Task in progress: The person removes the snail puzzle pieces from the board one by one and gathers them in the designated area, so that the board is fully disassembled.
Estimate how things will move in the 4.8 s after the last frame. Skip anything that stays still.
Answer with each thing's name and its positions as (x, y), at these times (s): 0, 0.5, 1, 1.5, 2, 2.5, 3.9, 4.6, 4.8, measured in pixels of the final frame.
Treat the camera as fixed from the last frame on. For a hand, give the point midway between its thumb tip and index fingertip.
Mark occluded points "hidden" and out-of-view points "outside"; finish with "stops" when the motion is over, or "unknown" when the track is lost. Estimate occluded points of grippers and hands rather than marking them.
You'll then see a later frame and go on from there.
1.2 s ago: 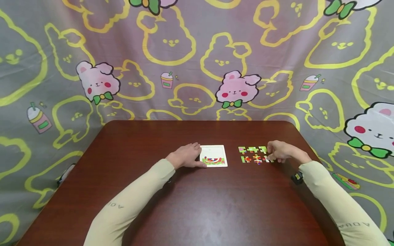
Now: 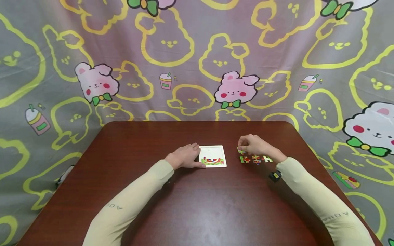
green puzzle corner piece: (204, 161) (204, 161) (204, 161) (204, 161) (204, 161) (205, 161) (205, 160) (207, 158) (212, 155)
right hand: (239, 149) (223, 153) (216, 155) (211, 158) (209, 161) (207, 162) (208, 160) (211, 157) (215, 155)

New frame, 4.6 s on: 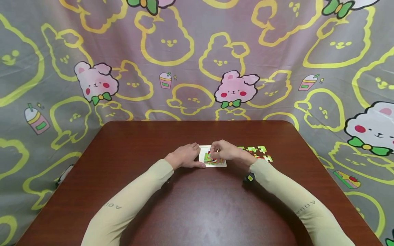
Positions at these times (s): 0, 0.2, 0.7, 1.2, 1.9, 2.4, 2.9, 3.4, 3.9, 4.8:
green puzzle corner piece: (207, 158) (212, 155) (226, 157) (240, 162) (248, 168) stops
right hand: (211, 156) (215, 154) (230, 156) (243, 161) (249, 167) (249, 168) (248, 167) (238, 161) (228, 158) (216, 160)

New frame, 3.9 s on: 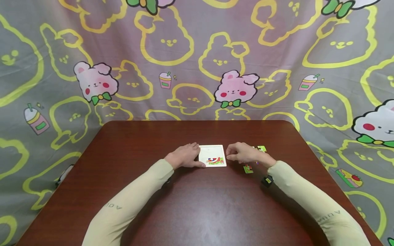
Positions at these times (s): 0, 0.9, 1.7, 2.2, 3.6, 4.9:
red-striped puzzle edge piece: (212, 161) (212, 161) (212, 160) (212, 160) (214, 160) (250, 162)
right hand: (228, 158) (216, 160) (215, 161) (215, 161) (218, 158) (254, 161)

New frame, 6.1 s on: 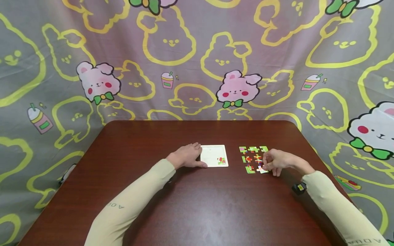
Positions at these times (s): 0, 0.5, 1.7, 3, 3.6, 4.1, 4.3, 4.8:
green and orange puzzle corner piece: (222, 161) (222, 161) (222, 161) (222, 161) (225, 159) (247, 158) (254, 158) (271, 162)
right hand: (265, 168) (264, 167) (228, 161) (223, 162) (228, 158) (248, 156) (257, 158) (272, 161)

